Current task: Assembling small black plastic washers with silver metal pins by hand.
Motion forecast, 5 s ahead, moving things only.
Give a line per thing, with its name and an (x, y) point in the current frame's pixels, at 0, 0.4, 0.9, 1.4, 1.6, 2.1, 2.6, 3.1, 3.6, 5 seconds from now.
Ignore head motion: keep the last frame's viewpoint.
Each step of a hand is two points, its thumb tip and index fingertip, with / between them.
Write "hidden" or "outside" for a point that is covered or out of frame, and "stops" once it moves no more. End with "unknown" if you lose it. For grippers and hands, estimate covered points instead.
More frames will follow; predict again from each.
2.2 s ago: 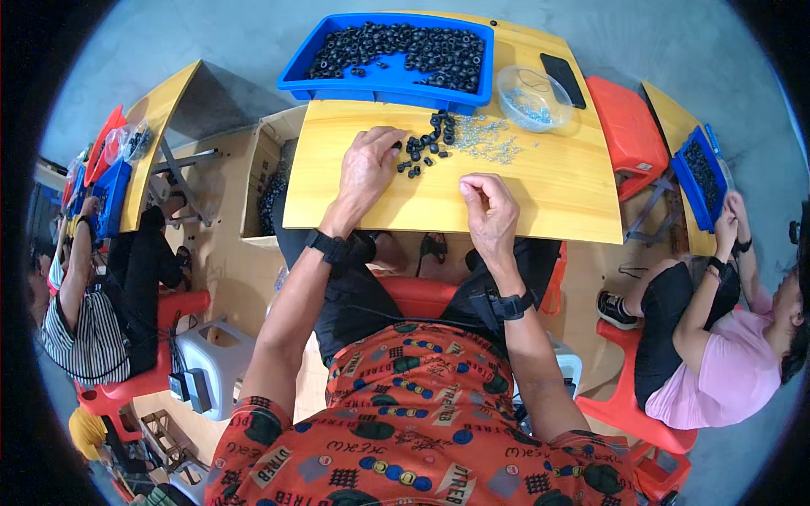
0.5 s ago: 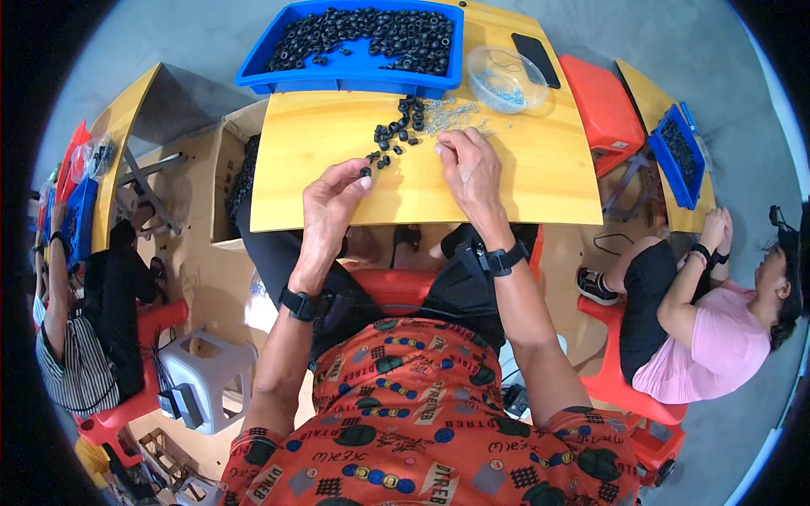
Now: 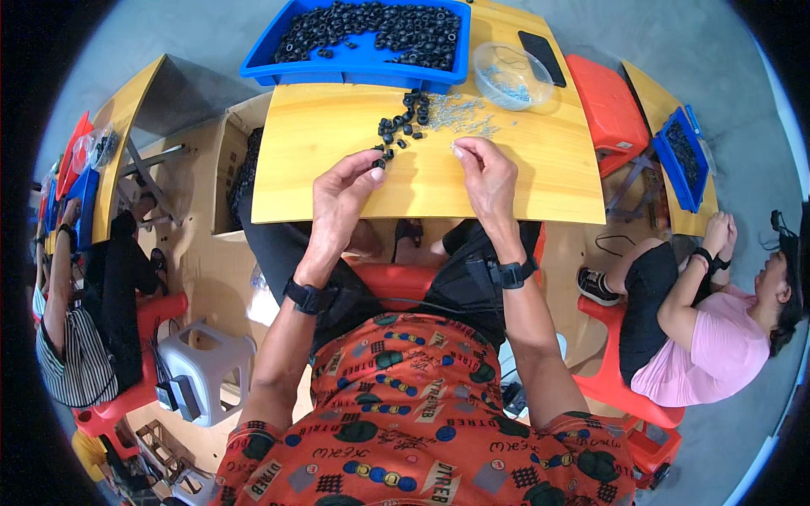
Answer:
black plastic washer: (380, 164) (381, 168) (385, 165) hidden hidden hidden hidden hidden (411, 163) (366, 182)
silver metal pin: hidden hidden (455, 137) (439, 144) (436, 143) (440, 145) (438, 153) (436, 161) (434, 170) hidden
left hand: (379, 176)/(377, 160) (383, 179)/(381, 163) (387, 176)/(387, 160) (432, 154)/(430, 139) (431, 152)/(430, 142) (432, 146)/(433, 143) (429, 150)/(434, 151) (427, 157)/(423, 146) (412, 180)/(410, 153) (368, 195)/(364, 175)
right hand: (459, 155)/(460, 149) (461, 152)/(461, 141) (461, 140)/(460, 133) (447, 147)/(445, 137) (446, 148)/(445, 137) (445, 156)/(442, 132) (446, 158)/(444, 140) (458, 159)/(457, 141) (440, 179)/(436, 171) (407, 149)/(406, 144)

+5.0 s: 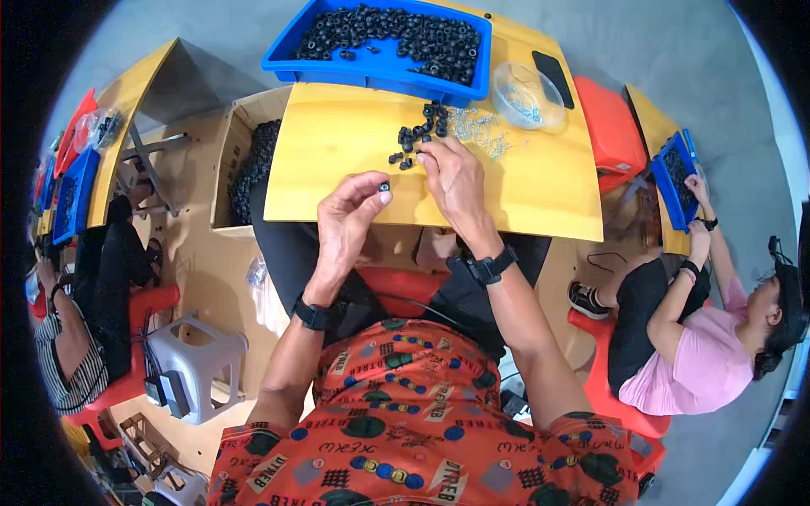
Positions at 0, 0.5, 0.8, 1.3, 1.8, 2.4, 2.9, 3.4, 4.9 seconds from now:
black plastic washer: (383, 187) (386, 170) (388, 169) (404, 175) (416, 180) (418, 193) (421, 199) (427, 208) (344, 160)
small black plastic insert: hidden (455, 144) (449, 152) (426, 187) (425, 183) hidden hidden hidden hidden
left hand: (384, 200)/(382, 181) (388, 181)/(385, 164) (388, 181)/(385, 162) (403, 189)/(400, 166) (414, 194)/(413, 174) (414, 206)/(417, 187) (412, 211)/(422, 193) (419, 220)/(436, 199) (338, 171)/(341, 149)
right hand: (425, 159)/(424, 153) (458, 151)/(459, 139) (452, 159)/(452, 150) (432, 192)/(428, 184) (429, 187)/(426, 182) (430, 192)/(425, 190) (432, 200)/(419, 183) (435, 214)/(429, 183) (450, 162)/(451, 156)

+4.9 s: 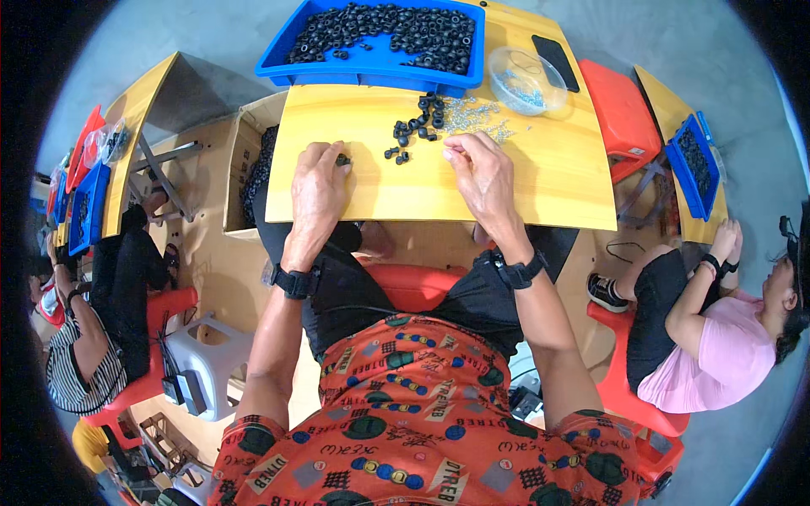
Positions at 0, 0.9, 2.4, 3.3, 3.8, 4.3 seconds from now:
black plastic washer: hidden (417, 148) (411, 184) (403, 200) (401, 194) (405, 191)
small black plastic insert: hidden hidden (433, 139) (433, 139) (431, 142) (416, 189)
left hand: (339, 170)/(339, 149) (406, 170)/(405, 144) (408, 198)/(406, 178) (405, 214)/(406, 195) (403, 206)/(403, 190) (404, 204)/(403, 184)
right hand: (450, 155)/(451, 149) (427, 157)/(418, 145) (420, 192)/(419, 183) (424, 181)/(427, 178) (438, 149)/(439, 142) (424, 192)/(420, 188)

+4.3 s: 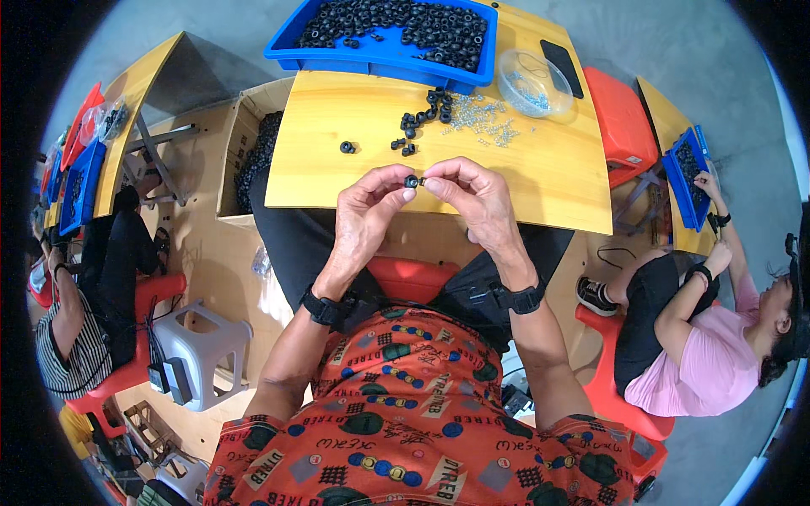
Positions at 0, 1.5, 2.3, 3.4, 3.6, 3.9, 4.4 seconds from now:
black plastic washer: (411, 181) (418, 199) (409, 206) hidden hidden (332, 148) (332, 148)
black plastic washer: hidden hidden hidden (417, 131) (420, 131) (423, 147) (420, 161)
left hand: (407, 195)/(408, 175) (415, 210)/(421, 189) (415, 222)/(419, 202) (342, 158)/(343, 137) (366, 158)/(371, 141) (404, 170)/(406, 145) (416, 175)/(417, 155)
right hand: (429, 184)/(425, 180) (425, 205)/(421, 178) (420, 204)/(416, 176) (424, 140)/(422, 129) (424, 143)/(426, 131) (426, 160)/(428, 150) (435, 167)/(417, 167)

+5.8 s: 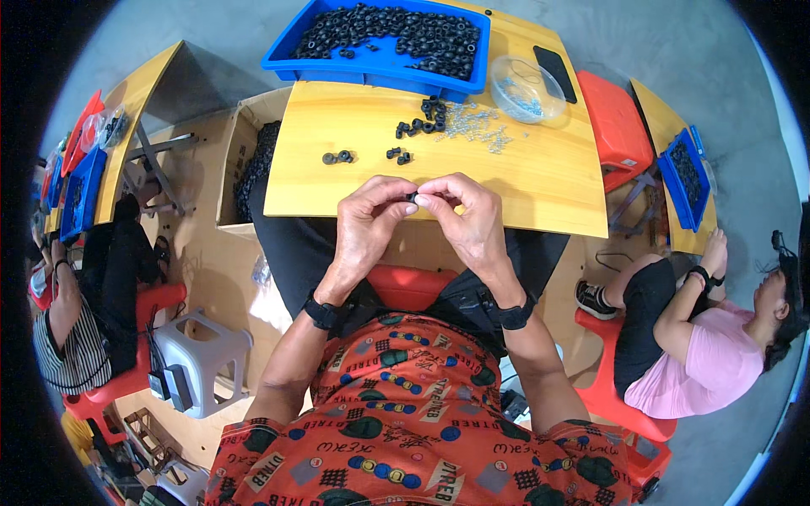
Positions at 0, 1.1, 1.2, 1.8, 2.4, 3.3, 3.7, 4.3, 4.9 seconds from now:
black plastic washer: (411, 197) (392, 191) (391, 190) (407, 195) (407, 197) (410, 206) (409, 206) (405, 224) (317, 163)
small black plastic insert: hidden (419, 156) (422, 157) (419, 195) (417, 198) hidden hidden hidden hidden
left hand: (407, 209)/(413, 193) (388, 205)/(389, 189) (388, 205)/(389, 189) (403, 208)/(404, 190) (406, 213)/(408, 191) (407, 217)/(416, 198) (408, 220)/(414, 196) (411, 238)/(418, 217) (315, 174)/(315, 152)
right hand: (423, 200)/(424, 193) (419, 167)/(417, 157) (420, 168)/(418, 157) (427, 196)/(421, 189) (420, 201)/(420, 198) (425, 204)/(414, 187) (425, 205)/(416, 184) (414, 219)/(410, 194) (432, 172)/(432, 163)

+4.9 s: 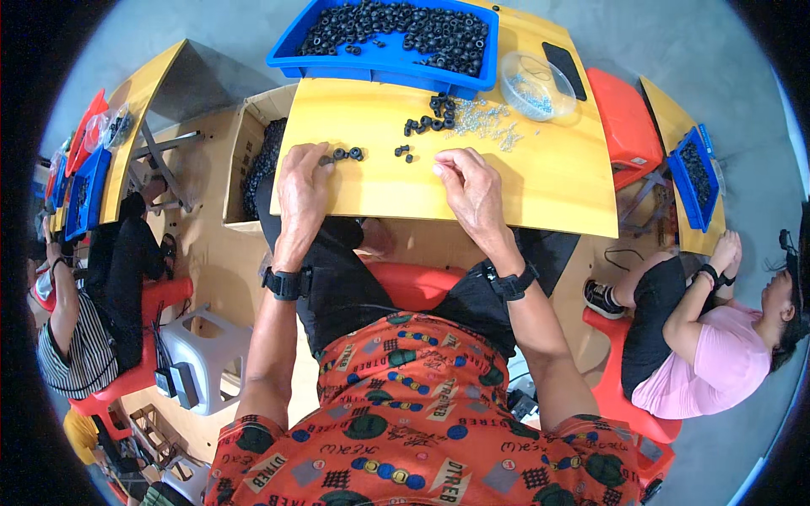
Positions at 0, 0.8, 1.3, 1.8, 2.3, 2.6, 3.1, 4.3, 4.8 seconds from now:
black plastic washer: hidden (428, 137) (414, 164) (403, 182) (399, 182) (405, 185) (411, 197) (408, 191) (414, 196)
small black plastic insert: hidden hidden hidden (408, 158) (408, 158) (408, 158) (408, 158) (419, 195) (421, 198)
silver metal pin: hidden hidden hidden hidden (450, 151) (415, 187) hidden hidden hidden
left hand: (321, 172)/(321, 149) (337, 164)/(331, 141) (412, 181)/(408, 161) (403, 194)/(400, 177) (398, 195)/(395, 177) (403, 202)/(402, 181) (407, 211)/(411, 191) (406, 207)/(403, 184) (411, 211)/(409, 190)
right hand: (440, 170)/(441, 160) (433, 149)/(427, 135) (420, 181)/(420, 157) (465, 151)/(464, 138) (454, 163)/(454, 156) (421, 196)/(420, 186) (414, 202)/(418, 197) (426, 200)/(423, 192) (427, 200)/(424, 197)

